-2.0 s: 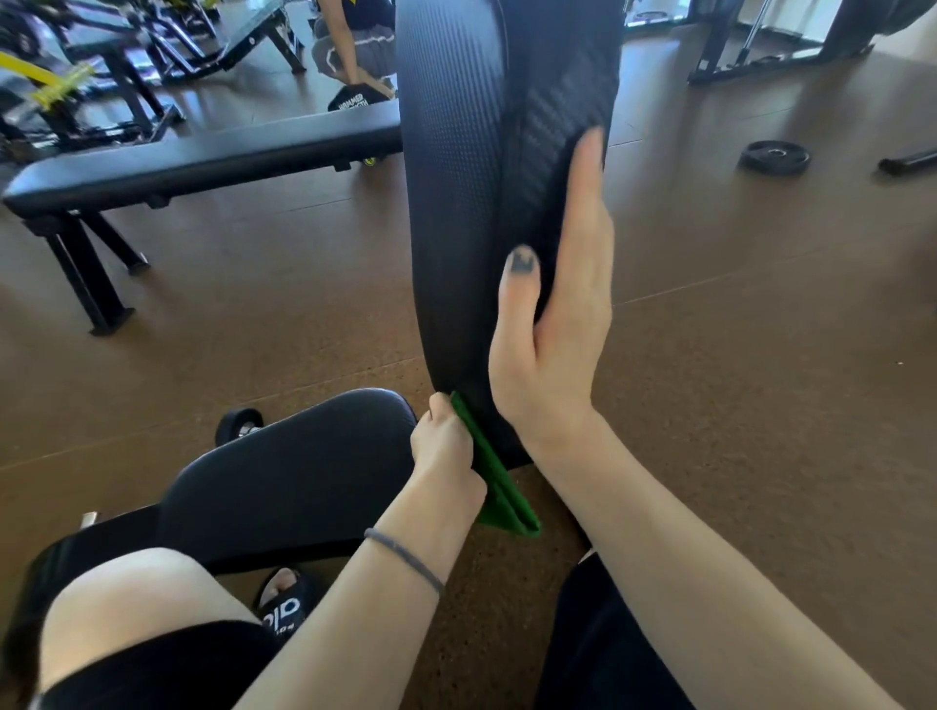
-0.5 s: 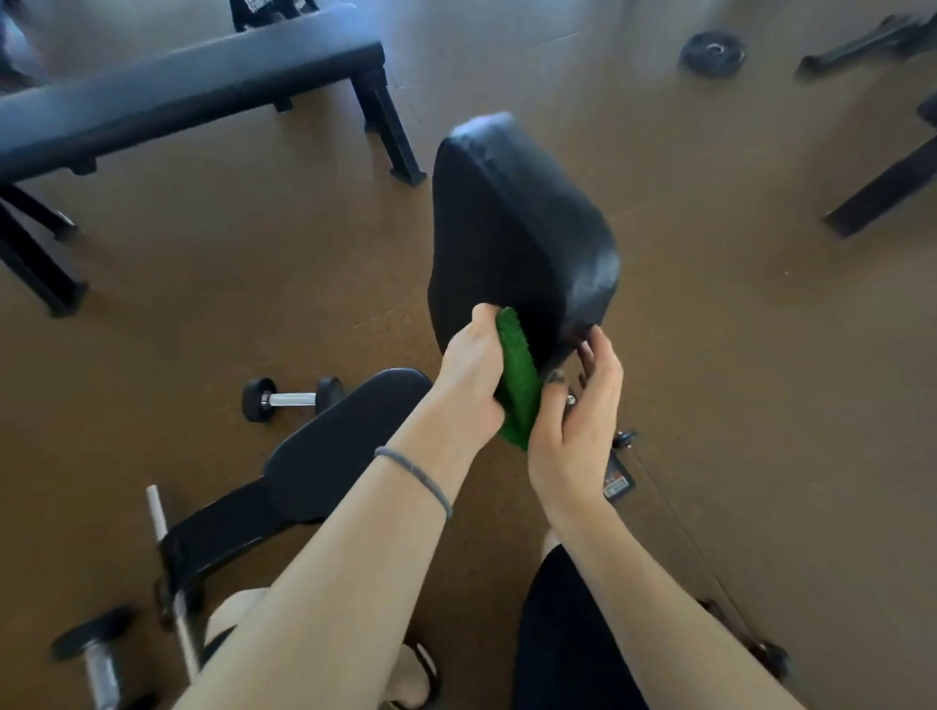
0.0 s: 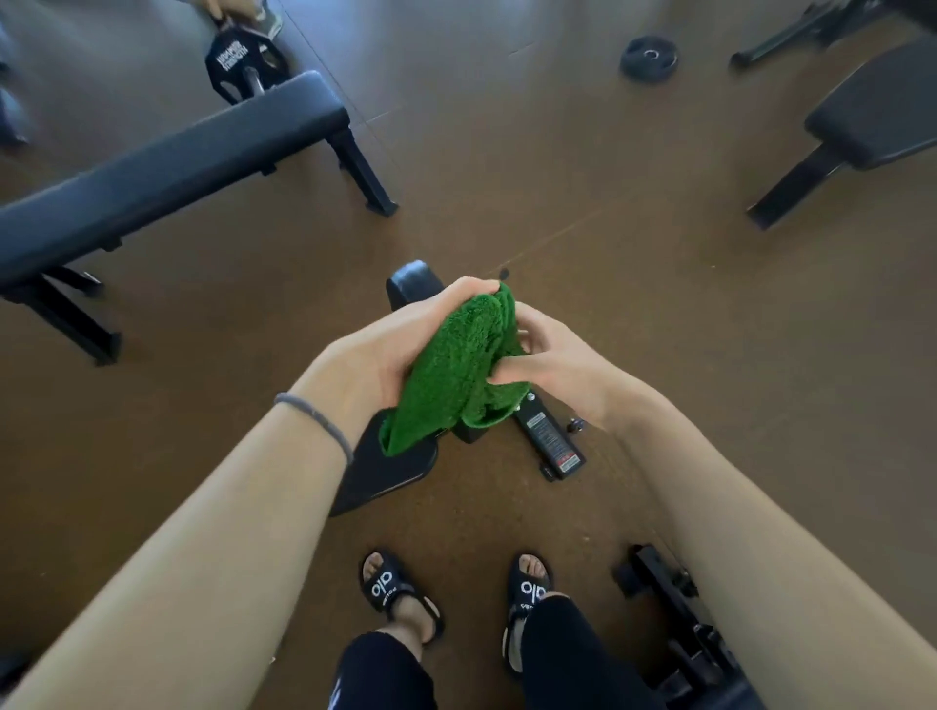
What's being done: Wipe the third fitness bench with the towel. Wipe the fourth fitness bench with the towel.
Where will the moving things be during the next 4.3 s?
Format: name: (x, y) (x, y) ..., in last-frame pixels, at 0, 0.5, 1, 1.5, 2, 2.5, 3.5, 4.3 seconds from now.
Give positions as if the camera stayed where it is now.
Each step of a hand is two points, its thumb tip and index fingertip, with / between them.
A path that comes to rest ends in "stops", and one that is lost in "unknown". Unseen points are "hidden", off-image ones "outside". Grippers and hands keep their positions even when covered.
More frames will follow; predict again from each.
green towel: (458, 366) (607, 305) (615, 202) (651, 82) (638, 6) outside outside (318, 93)
left hand: (507, 287)/(519, 333) (577, 218)/(598, 241) (613, 176)/(611, 152) (654, 64)/(653, 52) outside outside outside (278, 98)/(267, 98)
right hand: (495, 375)/(473, 320) (609, 281)/(589, 277) (631, 199)/(603, 178) (673, 103)/(658, 82) (658, 11)/(635, 5) outside outside (307, 100)/(302, 89)

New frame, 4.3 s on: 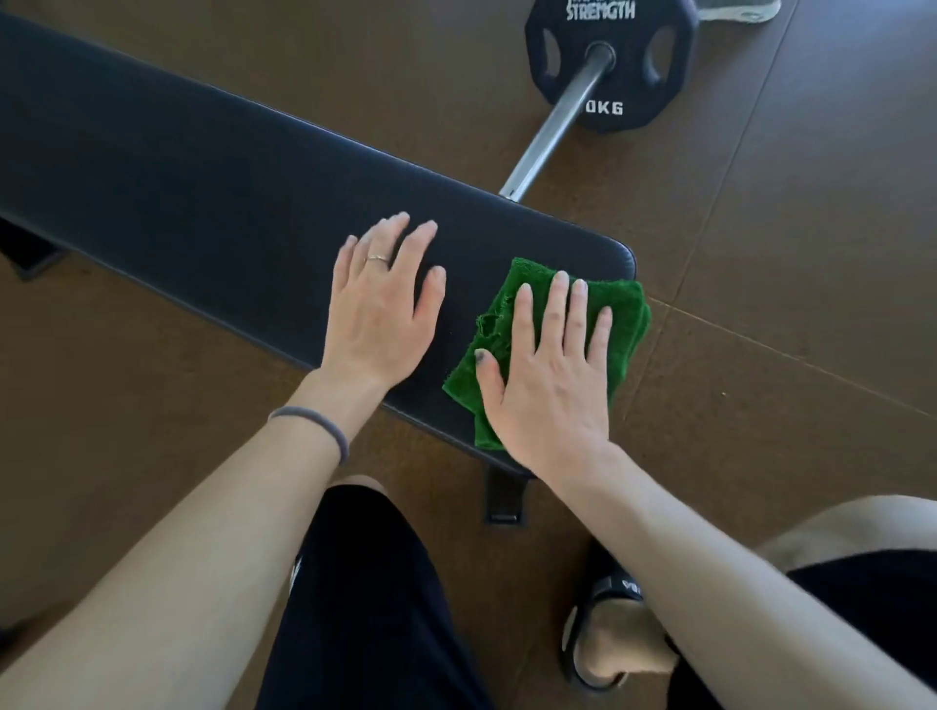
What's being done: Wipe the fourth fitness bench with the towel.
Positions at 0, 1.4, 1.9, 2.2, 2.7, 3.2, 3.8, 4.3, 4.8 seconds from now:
green towel: (548, 345) (571, 297) (572, 308) (560, 313) (496, 305) (515, 257) (567, 264) (581, 275) (558, 314)
left hand: (430, 270)/(423, 232) (426, 284)/(427, 242) (427, 283)/(425, 242) (386, 292)/(389, 256) (367, 293)/(386, 255) (364, 294)/(383, 256) (359, 288)/(374, 253) (359, 289)/(377, 259) (360, 290)/(376, 261)
right hand: (492, 343)/(533, 285) (556, 296)/(589, 252) (546, 325)/(583, 280) (526, 294)/(547, 244) (449, 280)/(459, 229) (467, 238)/(474, 190) (551, 244)/(570, 208) (586, 269)/(624, 245) (529, 310)/(569, 266)

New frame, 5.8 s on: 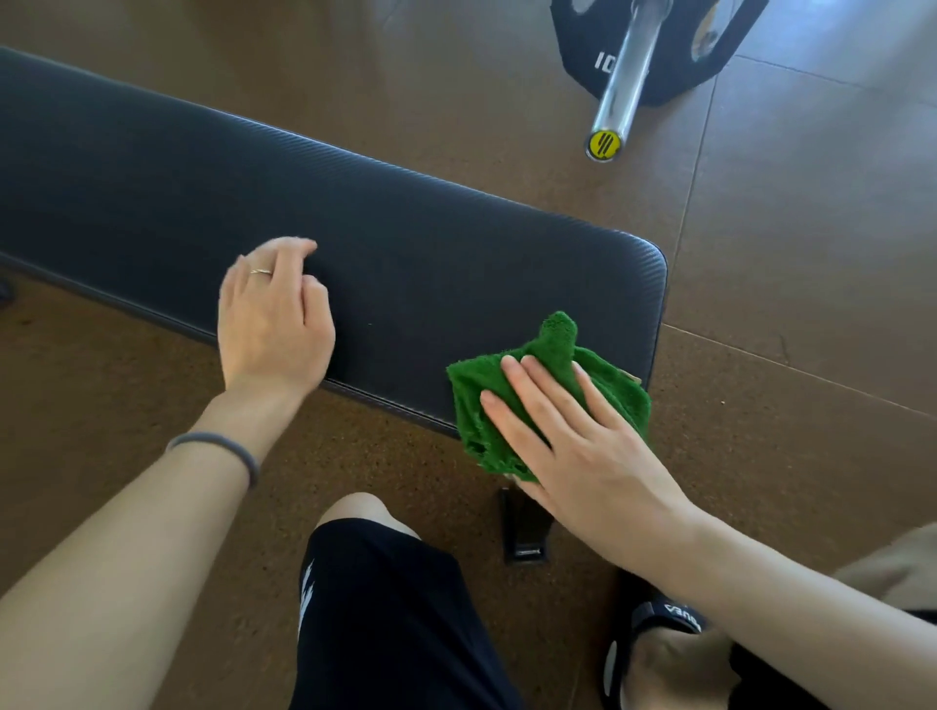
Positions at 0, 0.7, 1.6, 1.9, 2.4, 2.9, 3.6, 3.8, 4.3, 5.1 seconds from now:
green towel: (545, 398) (496, 366) (437, 351) (371, 254) (359, 200) (416, 202) (365, 308) (357, 277) (364, 319) (224, 279)
left hand: (300, 277)/(309, 250) (290, 292)/(306, 264) (240, 269)/(234, 230) (235, 271)/(233, 234) (234, 274)/(233, 236) (234, 271)/(234, 235) (237, 275)/(235, 238) (239, 271)/(235, 235) (139, 238)/(143, 208) (113, 235)/(141, 200)
right hand: (516, 454)/(502, 381) (427, 420)/(424, 338) (390, 414)/(373, 342) (317, 260)/(309, 214) (313, 197)/(309, 158) (384, 178)/(397, 157) (308, 326)/(311, 270) (304, 285)/(292, 240) (289, 321)/(289, 267) (205, 332)/(193, 262)

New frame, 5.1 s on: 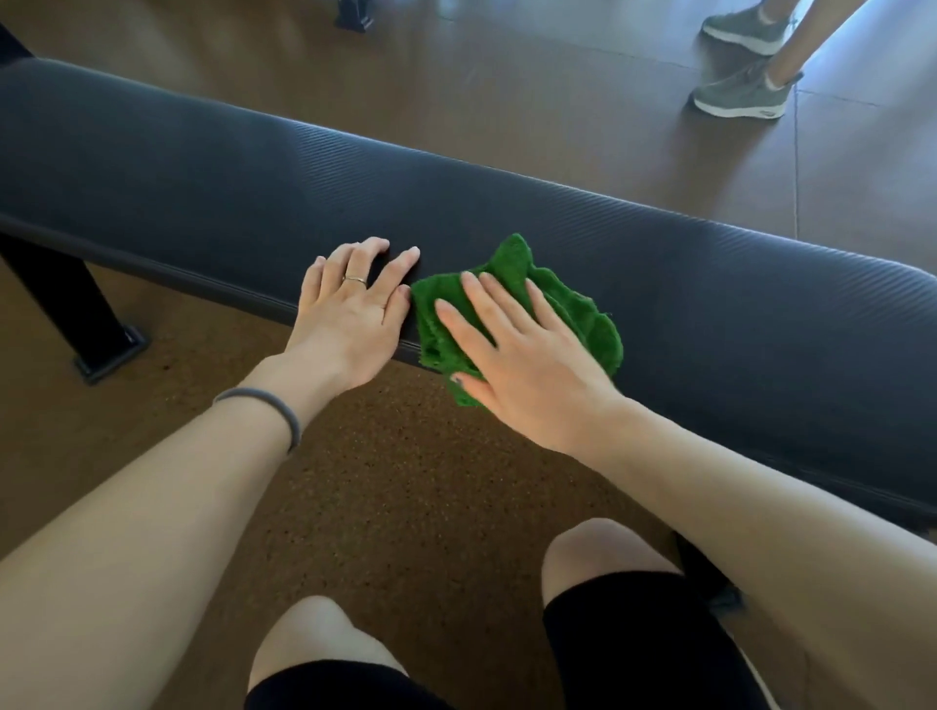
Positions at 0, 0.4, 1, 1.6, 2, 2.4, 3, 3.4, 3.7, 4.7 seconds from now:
green towel: (512, 322) (524, 329) (441, 307) (418, 255) (410, 234) (614, 236) (474, 220) (691, 249) (492, 204) (425, 202)
left hand: (397, 281)/(409, 246) (340, 270)/(330, 232) (326, 268)/(328, 230) (321, 266)/(325, 229) (319, 266)/(324, 233) (321, 264)/(325, 233) (380, 257)/(326, 229) (389, 260)/(324, 231) (389, 261)/(325, 232) (296, 263)/(275, 233)
right hand: (490, 377)/(480, 306) (462, 364)/(461, 291) (390, 340)/(383, 271) (369, 263)/(374, 216) (355, 223)/(351, 187) (561, 210)/(581, 179) (422, 203)/(422, 166) (651, 218)/(661, 206) (457, 178)/(479, 160) (380, 185)/(383, 151)

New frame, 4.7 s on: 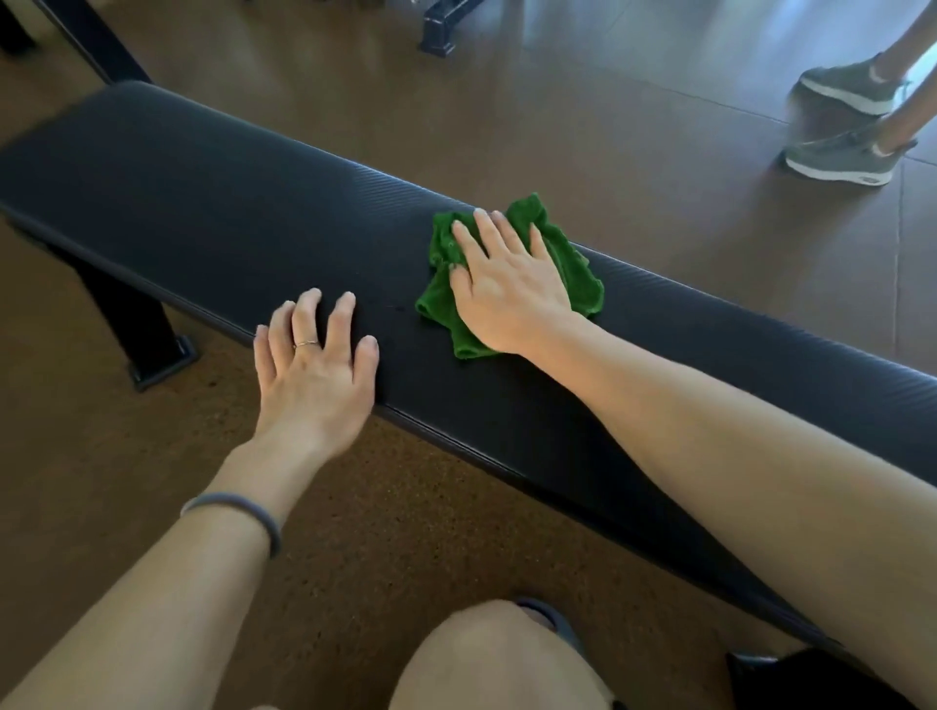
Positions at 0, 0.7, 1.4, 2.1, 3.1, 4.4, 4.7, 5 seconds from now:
green towel: (507, 278) (460, 363) (421, 345) (321, 232) (509, 253) (371, 260) (404, 282) (467, 326)
left hand: (363, 336)/(345, 297) (290, 318)/(306, 285) (214, 289)/(225, 264) (198, 272)/(213, 263) (267, 273)/(230, 247) (258, 274)/(228, 247) stops
right hand: (463, 260)/(468, 218) (402, 387)/(398, 316) (366, 402)/(353, 327) (266, 231)/(272, 190) (448, 221)/(469, 191) (320, 261)/(333, 214) (394, 260)/(395, 226) (420, 332)/(437, 280)

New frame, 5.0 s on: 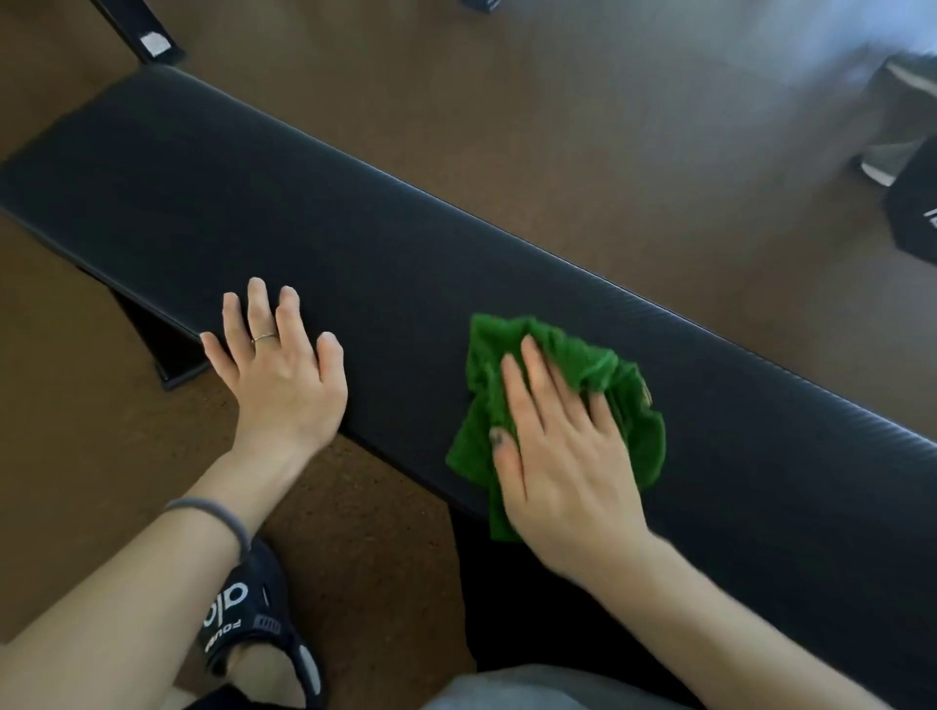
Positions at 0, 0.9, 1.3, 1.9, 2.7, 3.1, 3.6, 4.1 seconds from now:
green towel: (555, 417) (425, 284) (334, 263) (184, 243) (245, 316) (137, 231) (104, 179) (47, 168)
left hand: (317, 335)/(284, 293) (288, 318)/(261, 279) (210, 301)/(195, 268) (44, 215)/(126, 221) (38, 214)/(113, 228) outside/(26, 230) (5, 210)/(3, 201) outside/(30, 197)
right hand: (504, 423)/(520, 355) (372, 324)/(373, 267) (281, 275)/(284, 222) (140, 296)/(137, 223) (207, 345)/(210, 277) (98, 264)/(103, 206) (44, 188)/(46, 145) outside

